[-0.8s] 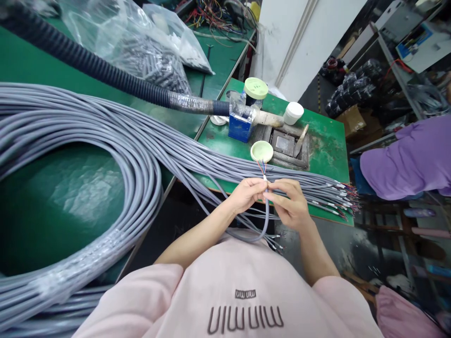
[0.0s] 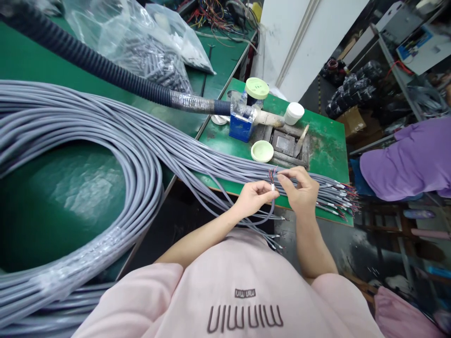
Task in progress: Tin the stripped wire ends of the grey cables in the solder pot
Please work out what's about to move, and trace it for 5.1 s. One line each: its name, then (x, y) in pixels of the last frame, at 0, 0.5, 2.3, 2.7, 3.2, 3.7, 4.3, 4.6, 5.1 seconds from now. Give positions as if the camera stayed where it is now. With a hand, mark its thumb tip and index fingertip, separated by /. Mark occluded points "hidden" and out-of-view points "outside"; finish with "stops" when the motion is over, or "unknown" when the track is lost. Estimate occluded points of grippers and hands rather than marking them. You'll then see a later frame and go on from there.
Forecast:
grey cable with stripped wire ends: (271, 213) (268, 211) (286, 182) (278, 185) (296, 171) (286, 153) (288, 157) (317, 199) (281, 253)
left hand: (280, 194)/(274, 196) (281, 195)/(275, 197) (270, 190)/(276, 185) (270, 191)/(275, 187) (270, 191)/(276, 187) (269, 192)/(275, 188) (270, 194)/(277, 190) (293, 248)/(305, 251) (286, 193)/(284, 206)
right hand: (280, 176)/(278, 177) (282, 174)/(282, 180) (275, 132)/(272, 133) (264, 137)/(264, 140) (289, 122)/(286, 124) (301, 118)/(298, 120) (301, 121)/(299, 125) (312, 157)/(307, 149) (289, 225)/(276, 229)

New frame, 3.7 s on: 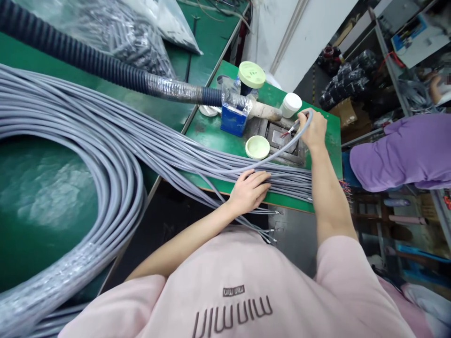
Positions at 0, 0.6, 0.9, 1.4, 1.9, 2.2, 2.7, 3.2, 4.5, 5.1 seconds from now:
grey cable with stripped wire ends: (283, 149) (285, 153) (317, 202) (279, 257) (263, 256) (274, 237) (272, 233) (272, 235) stops
left hand: (265, 191)/(272, 187) (267, 194)/(274, 190) (294, 257)/(305, 257) (285, 196)/(282, 207) (283, 202)/(273, 214) (282, 205)/(273, 216) (280, 198)/(277, 211) (279, 196)/(278, 208) (276, 189)/(267, 196) (274, 187)/(268, 194)
right hand: (300, 112)/(296, 114) (301, 115)/(298, 119) (314, 157)/(308, 149) (287, 227)/(274, 233) (276, 240)/(264, 239) (274, 224)/(271, 228) (267, 221)/(270, 236) (268, 220)/(268, 234) (273, 216)/(266, 225) (274, 215)/(266, 224)

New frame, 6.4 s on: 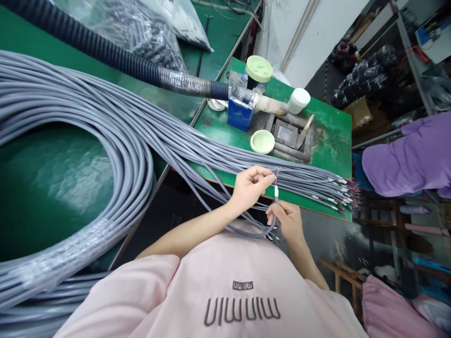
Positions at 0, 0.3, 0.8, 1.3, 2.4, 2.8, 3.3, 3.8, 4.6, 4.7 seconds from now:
grey cable with stripped wire ends: (271, 228) (273, 224) (278, 213) (276, 204) (280, 186) (286, 180) (289, 174) stops
left hand: (276, 177)/(272, 179) (281, 195)/(284, 193) (283, 189)/(280, 190) (273, 174)/(273, 174) (264, 175)/(267, 173) stops
right hand: (272, 205)/(267, 215) (285, 196)/(276, 206) (289, 192)/(286, 188) (279, 172)/(279, 175) (266, 142)/(268, 146) (277, 135)/(280, 141) (295, 132)/(293, 137) (292, 134)/(290, 138) (297, 131)/(296, 135) (297, 131)/(296, 135)

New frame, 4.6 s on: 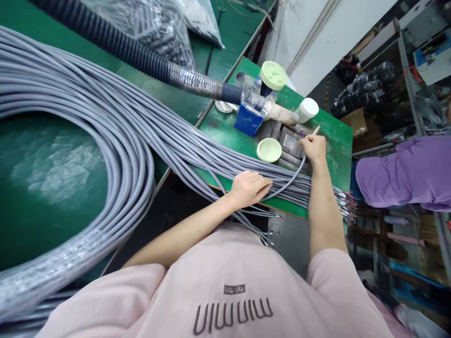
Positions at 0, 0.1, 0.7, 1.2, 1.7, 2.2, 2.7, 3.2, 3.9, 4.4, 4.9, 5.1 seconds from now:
grey cable with stripped wire ends: (290, 182) (290, 182) (289, 181) (292, 188) (289, 227) (288, 237) (291, 242) (293, 245) (293, 252) (289, 246) stops
left hand: (271, 185)/(271, 184) (271, 185)/(271, 184) (270, 185)/(271, 184) (270, 184)/(271, 183) (269, 186)/(270, 184) (270, 186)/(269, 183) (270, 186)/(269, 183) (268, 186)/(269, 184) (269, 186)/(269, 184) (269, 187)/(269, 184) (285, 202)/(283, 196) (286, 200)/(283, 197)
right hand: (303, 141)/(301, 145) (303, 141)/(302, 145) (299, 142)/(298, 145) (301, 142)/(298, 149) (291, 181)/(292, 195) (289, 193)/(289, 205) (293, 199)/(288, 209) (300, 207)/(295, 215) (299, 211)/(295, 220) (292, 203)/(288, 213) stops

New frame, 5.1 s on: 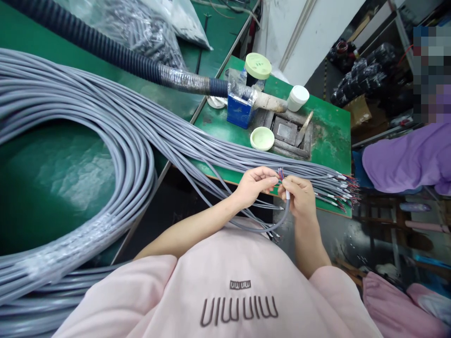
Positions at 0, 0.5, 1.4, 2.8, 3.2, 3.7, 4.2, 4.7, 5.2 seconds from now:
grey cable with stripped wire ends: (283, 220) (275, 211) (276, 205) (274, 205) (276, 204) (275, 199) (273, 187) (274, 185) (287, 175)
left hand: (278, 179)/(277, 178) (277, 176)/(274, 180) (279, 176)/(276, 180) (278, 174)/(269, 181) (279, 174)/(276, 179) (277, 172)/(275, 177) (256, 160)/(257, 156) stops
right hand: (281, 181)/(280, 191) (277, 180)/(280, 180) (282, 180)/(282, 182) (278, 178)/(280, 184) (283, 176)/(283, 180) (281, 174)/(283, 173) (268, 136)/(271, 140) (262, 137)/(265, 140) (296, 128)/(297, 132)

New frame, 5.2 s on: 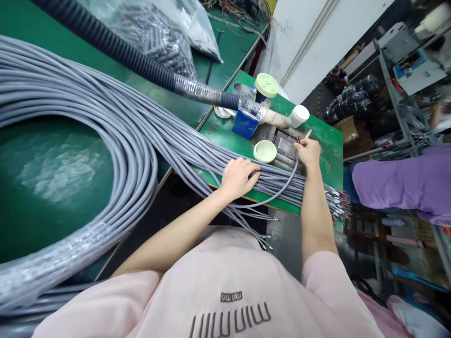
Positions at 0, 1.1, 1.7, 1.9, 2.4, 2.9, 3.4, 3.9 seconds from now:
grey cable with stripped wire ends: (285, 187) (274, 208) (270, 202) (270, 204) (277, 209) hidden hidden hidden
grey cable with stripped wire ends: hidden hidden hidden hidden hidden hidden (306, 207) (276, 207)
left hand: (260, 173)/(259, 170) (287, 188)/(281, 187) (277, 187)/(266, 196) (272, 183)/(265, 197) (270, 180)/(266, 196) (271, 194)/(271, 191) (276, 202)/(275, 200) (278, 183)/(269, 186)
right hand: (297, 144)/(297, 148) (278, 166)/(281, 159) (265, 206)/(271, 218) (266, 209)/(273, 220) (273, 217)/(275, 226) (274, 251)/(273, 257) (332, 219)/(333, 205) (274, 217)/(264, 212)

